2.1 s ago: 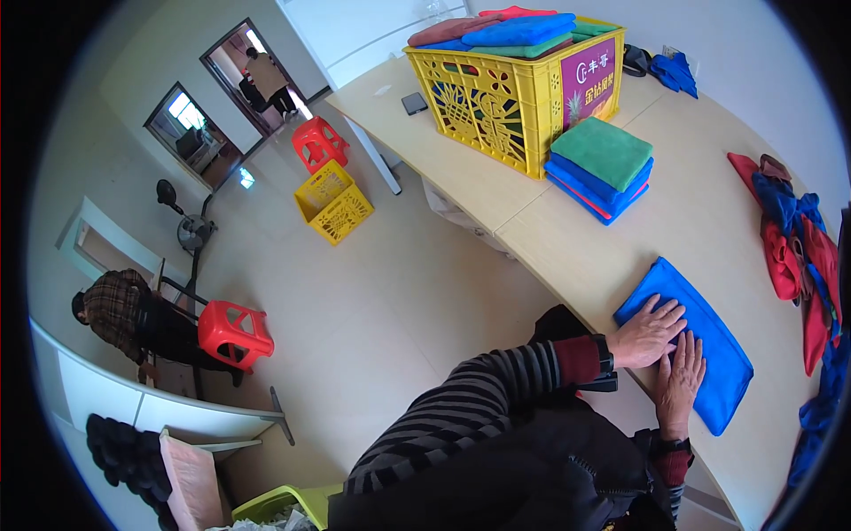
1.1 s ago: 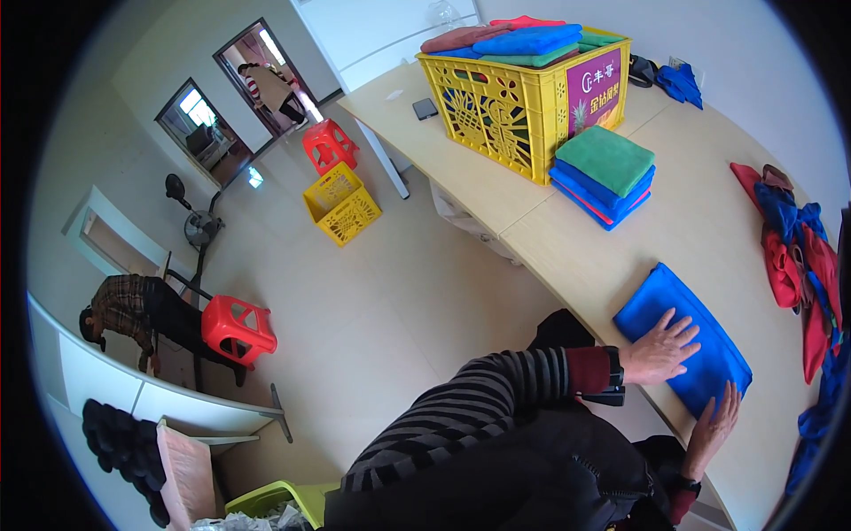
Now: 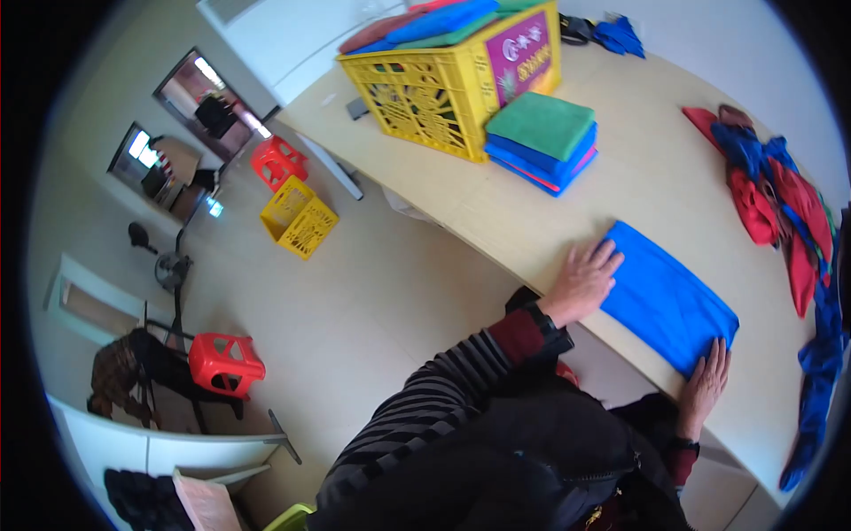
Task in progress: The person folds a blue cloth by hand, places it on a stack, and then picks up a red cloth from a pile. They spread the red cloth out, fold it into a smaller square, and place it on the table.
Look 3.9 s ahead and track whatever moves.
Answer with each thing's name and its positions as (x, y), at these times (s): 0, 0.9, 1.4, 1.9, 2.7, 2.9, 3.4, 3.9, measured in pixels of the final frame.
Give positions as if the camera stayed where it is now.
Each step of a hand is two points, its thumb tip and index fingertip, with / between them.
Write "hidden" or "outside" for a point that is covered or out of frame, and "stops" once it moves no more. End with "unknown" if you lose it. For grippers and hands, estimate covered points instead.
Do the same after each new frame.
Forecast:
blue cloth: (662, 296) (667, 294) (663, 289) (668, 287) (673, 296) (667, 290) (650, 290) (686, 300)
left hand: (611, 283)/(618, 253) (630, 291)/(641, 261) (614, 260)/(617, 227) (641, 287)/(646, 255) (621, 254)/(616, 237) (617, 252)/(607, 245) (606, 248)/(611, 234) (706, 264)/(702, 257)
right hand: (705, 359)/(718, 339) (645, 318)/(664, 290) (712, 323)/(732, 308) (660, 293)/(675, 267) (722, 345)/(736, 326) (712, 332)/(732, 312) (657, 291)/(677, 268) (641, 304)/(660, 279)

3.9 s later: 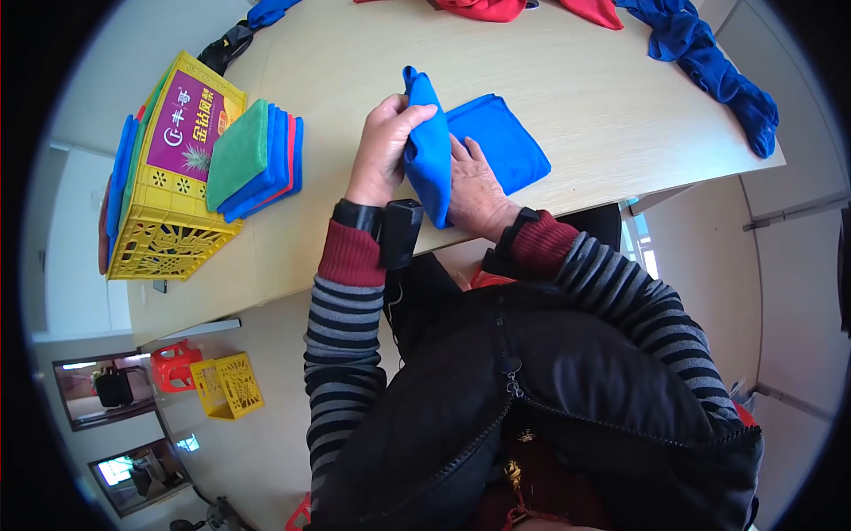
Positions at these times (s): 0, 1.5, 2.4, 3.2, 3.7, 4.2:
blue cloth: (459, 143) (479, 136) (464, 157) (454, 146) (449, 148) (470, 147)
left hand: (428, 105)/(427, 102) (468, 177)/(446, 135) (435, 151)/(413, 123) (454, 202)/(453, 168) (445, 210)/(446, 177) (481, 159)/(454, 127)
right hand: (433, 187)/(427, 152) (452, 179)/(445, 143) unknown

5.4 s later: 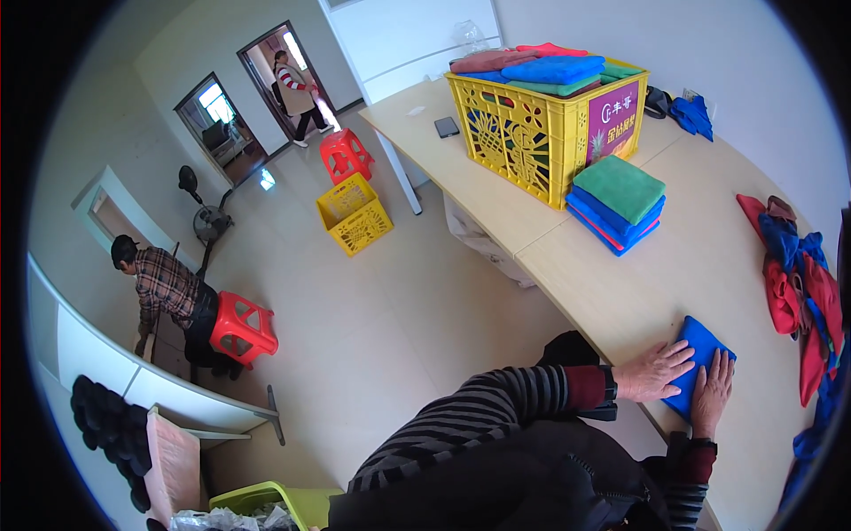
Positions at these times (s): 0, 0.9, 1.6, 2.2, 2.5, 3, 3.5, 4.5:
left hand: (674, 394)/(690, 363) (669, 387)/(685, 361) (666, 386)/(684, 361) (662, 390)/(681, 360) (660, 393)/(681, 359) (659, 392)/(681, 359) (656, 378)/(669, 358) (660, 374)/(670, 363)
right hand: (706, 371)/(722, 351) (703, 368)/(720, 350) (699, 366)/(718, 349) (667, 358)/(689, 338) (678, 363)/(698, 345) (702, 381)/(720, 364) (673, 353)/(691, 334) (689, 358)/(707, 335)

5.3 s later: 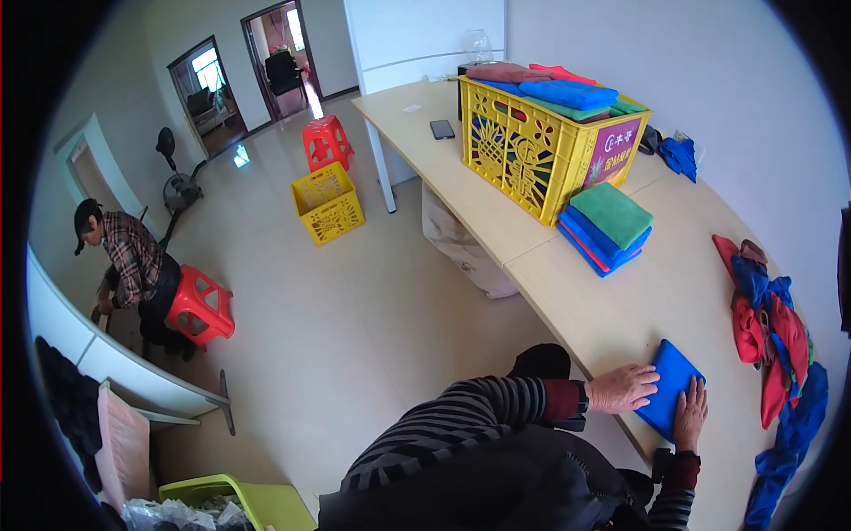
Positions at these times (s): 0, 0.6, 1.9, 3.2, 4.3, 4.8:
left hand: (645, 404)/(652, 390) (644, 397)/(653, 381) (683, 378)/(692, 365) (654, 384)/(661, 362) (655, 394)/(666, 364) (669, 385)/(678, 358)
right hand: (683, 396)/(697, 380) (660, 387)/(672, 372) (657, 404)/(676, 386) (644, 400)/(663, 381) (652, 401)/(675, 384) (652, 393)/(678, 381)

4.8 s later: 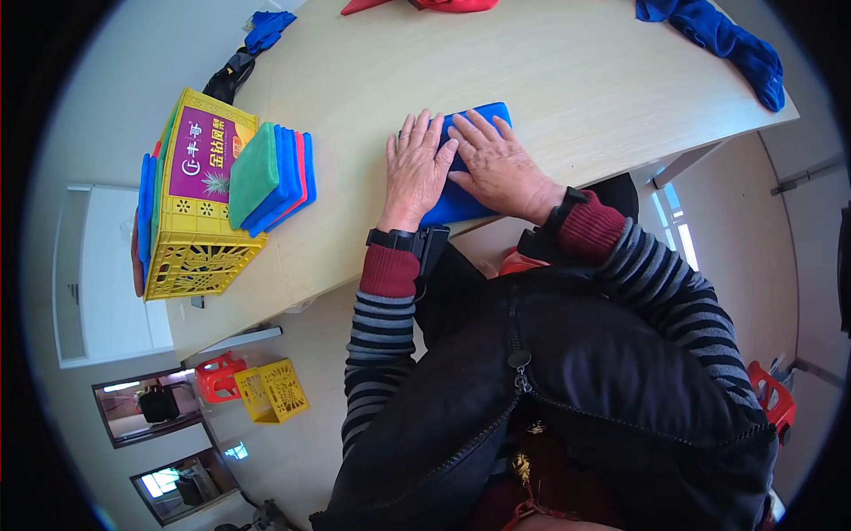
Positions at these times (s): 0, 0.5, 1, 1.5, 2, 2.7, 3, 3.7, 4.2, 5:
blue cloth: (455, 162) (458, 163) (456, 165) (453, 166) (455, 166) (461, 167) (451, 155) (449, 166) (445, 171) (406, 237)
left hand: (453, 145)/(429, 118) (406, 141)/(399, 126) (423, 120)/(423, 122) (422, 126)/(419, 129) (408, 126)/(405, 124) (433, 175)/(412, 144) (465, 198)/(446, 160) (468, 228)/(448, 186) (478, 221)/(469, 185) (408, 259)/(425, 239)

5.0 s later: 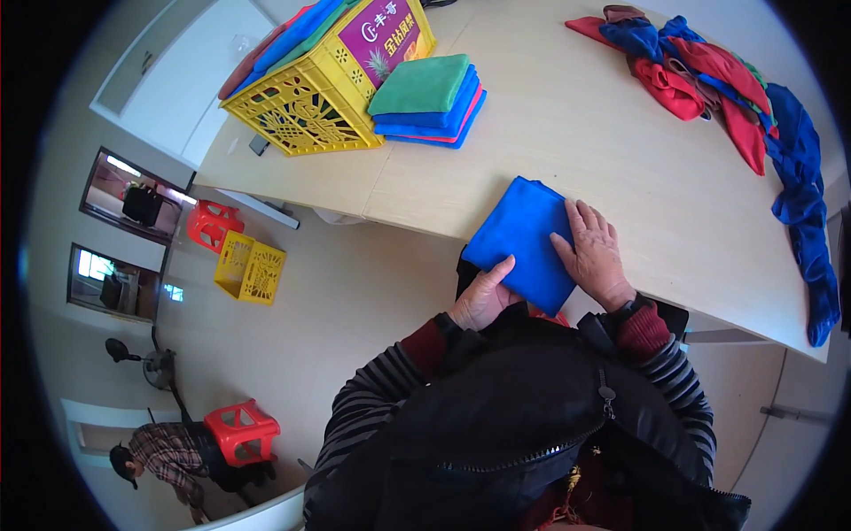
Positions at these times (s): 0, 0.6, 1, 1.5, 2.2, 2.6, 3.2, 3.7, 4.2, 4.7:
blue cloth: (527, 243) (418, 46) (424, 71) stops
red cloth: (745, 137) (745, 137) (745, 137) (745, 137) (744, 141) (755, 147) (743, 154) (689, 186) (660, 175) (751, 245)
bunch of red, green, blue and brown cloths: (721, 74) (721, 74) (721, 74) (721, 74) (721, 74) (721, 74) (733, 93) (740, 143) (729, 144) (760, 168)
left hand: (518, 262)/(534, 256) (378, 47)/(386, 39) (392, 72)/(400, 74) (425, 134)/(428, 141) (513, 223)/(513, 226) (527, 218)/(526, 219) (532, 220)/(529, 223) (529, 221)/(527, 223) stops
right hand: (565, 231)/(578, 197) (617, 256)/(626, 229) (614, 257)/(623, 230) (658, 243)/(655, 229) (759, 178)/(758, 186) (764, 181)/(762, 186) (744, 167)/(740, 172) (655, 229)/(658, 225) (680, 173)/(687, 161) (756, 224)/(755, 213)

